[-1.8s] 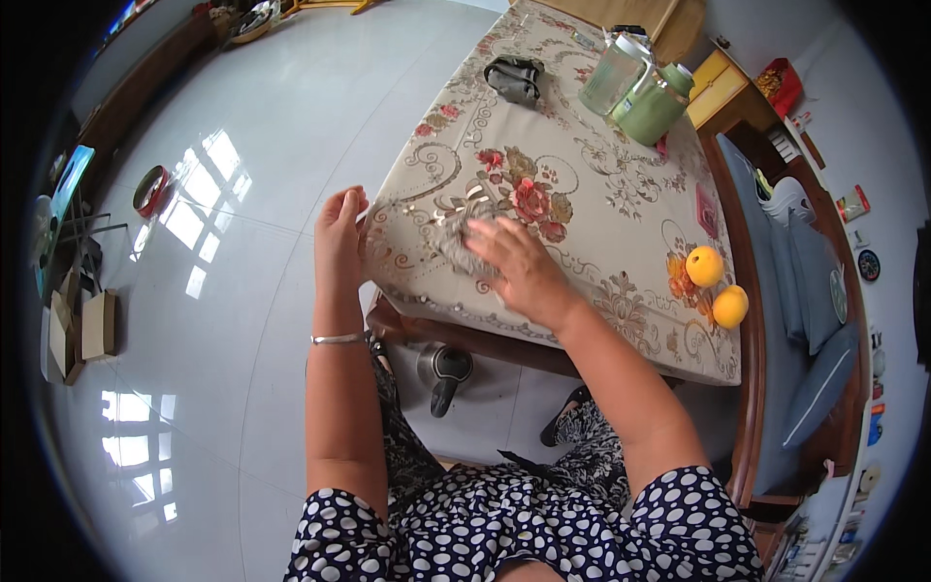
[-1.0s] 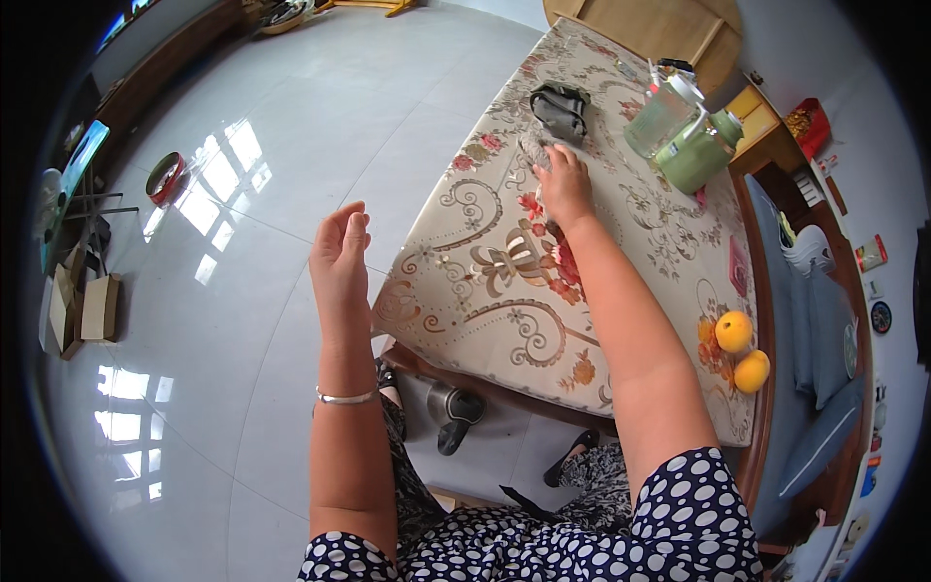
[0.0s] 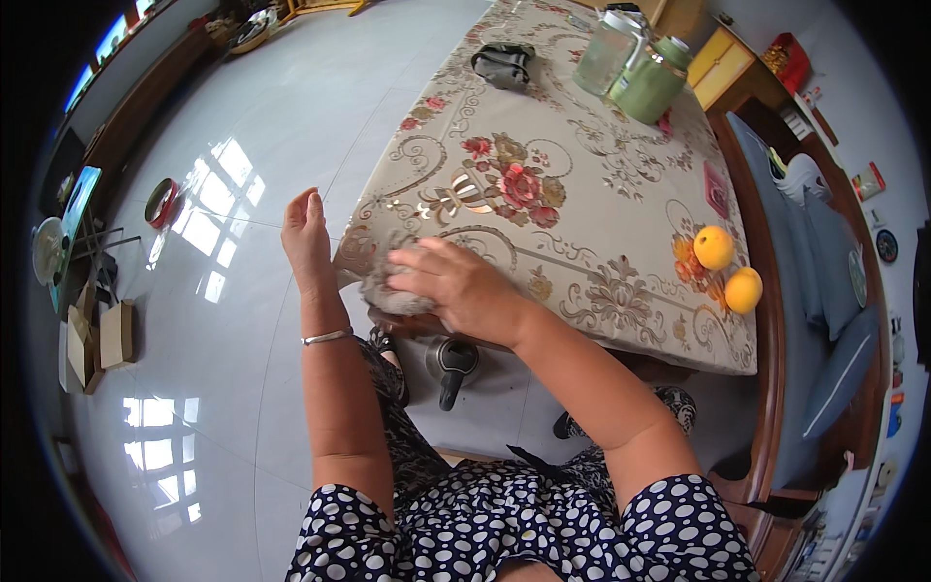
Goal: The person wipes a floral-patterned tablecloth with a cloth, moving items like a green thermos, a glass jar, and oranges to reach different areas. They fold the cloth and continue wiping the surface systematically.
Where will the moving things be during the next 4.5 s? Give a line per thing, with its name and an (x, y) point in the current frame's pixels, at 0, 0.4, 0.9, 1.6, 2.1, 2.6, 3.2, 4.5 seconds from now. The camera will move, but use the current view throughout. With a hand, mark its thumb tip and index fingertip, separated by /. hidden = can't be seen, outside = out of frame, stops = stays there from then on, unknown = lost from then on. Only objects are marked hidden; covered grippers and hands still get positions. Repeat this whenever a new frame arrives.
gray wiping cloth: (396, 284) (674, 318) (469, 251) (624, 257) (674, 287) (475, 159) (650, 158) (645, 171)
left hand: (313, 193)/(316, 189) (333, 190)/(330, 185) (338, 190)/(339, 187) (326, 191)/(321, 183) (350, 187)/(347, 175) (369, 191)/(363, 177) (366, 191)/(359, 177) (374, 188)/(363, 177)
right hand: (435, 294)/(404, 278) (666, 334)/(676, 307) (475, 280)/(467, 248) (621, 282)/(635, 256) (659, 305)/(676, 283) (474, 184)/(474, 152) (638, 169)/(654, 162) (637, 185)/(649, 178)

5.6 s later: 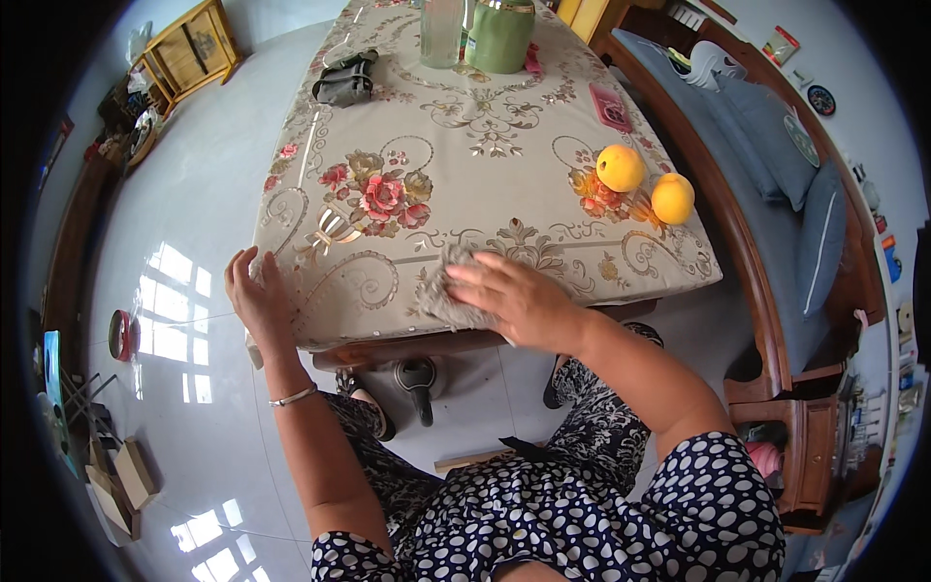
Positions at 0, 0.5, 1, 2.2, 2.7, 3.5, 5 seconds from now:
gray wiping cloth: (452, 288) (495, 140) (450, 125) (435, 215) (424, 166) (586, 251) (558, 181)
right hand: (486, 314)/(456, 286) (499, 158)/(503, 134) (454, 142)/(457, 120) (457, 240)/(448, 209) (442, 186)/(440, 161) (591, 273)/(595, 243) (560, 196)/(566, 173)

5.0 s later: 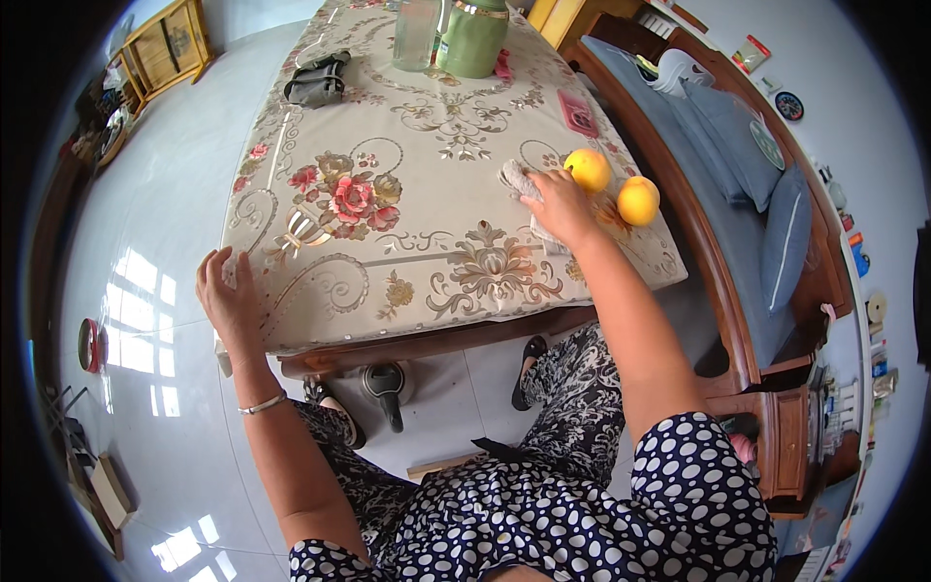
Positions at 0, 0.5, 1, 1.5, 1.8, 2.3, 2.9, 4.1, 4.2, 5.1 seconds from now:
gray wiping cloth: (521, 183) (513, 199) (519, 217) (511, 244) (488, 171) (455, 96) (387, 127) (651, 258) (649, 256) (248, 268)
right hand: (523, 198)/(529, 176) (519, 216)/(523, 191) (523, 236)/(530, 209) (518, 267)/(524, 234) (491, 194)/(498, 164) (452, 105)/(462, 91) (391, 141)/(389, 118) (642, 273)/(651, 249) (642, 272)/(650, 248) (275, 275)/(264, 259)

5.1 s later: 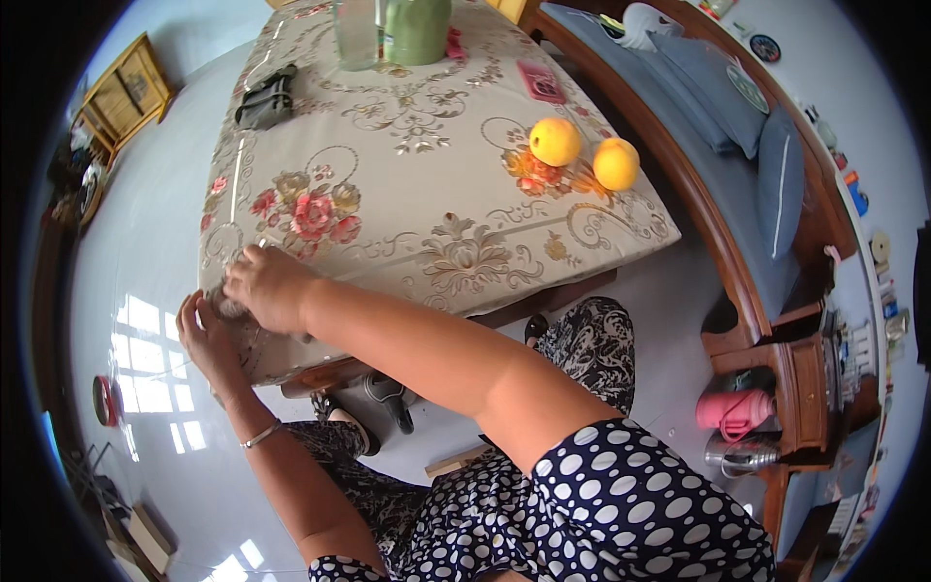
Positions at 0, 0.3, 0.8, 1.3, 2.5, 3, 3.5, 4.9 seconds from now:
gray wiping cloth: (228, 301) (323, 185) (594, 223) (479, 236) (627, 209) (331, 311) (474, 242) (360, 151)
left hand: (198, 301)/(197, 294) (193, 302)/(190, 295) (193, 303)/(191, 299) (204, 295)/(201, 289) (208, 291)/(205, 287) (210, 290)/(208, 286) (200, 298)/(196, 294) (216, 300)/(212, 293)
right hand: (255, 304)/(243, 289) (340, 207)/(345, 180) (595, 238)/(600, 216) (492, 257)/(484, 236) (626, 224)/(631, 212) (351, 329)/(340, 319) (487, 253)/(493, 233) (376, 153)/(371, 148)

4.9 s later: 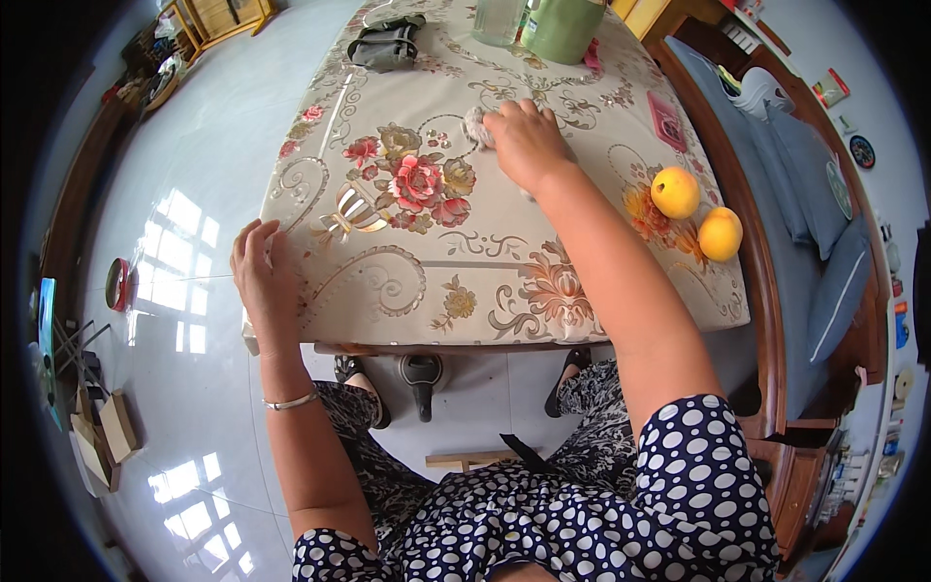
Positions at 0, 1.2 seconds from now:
gray wiping cloth: (480, 128) (504, 181)
right hand: (497, 137)/(492, 129) (510, 185)/(509, 180)

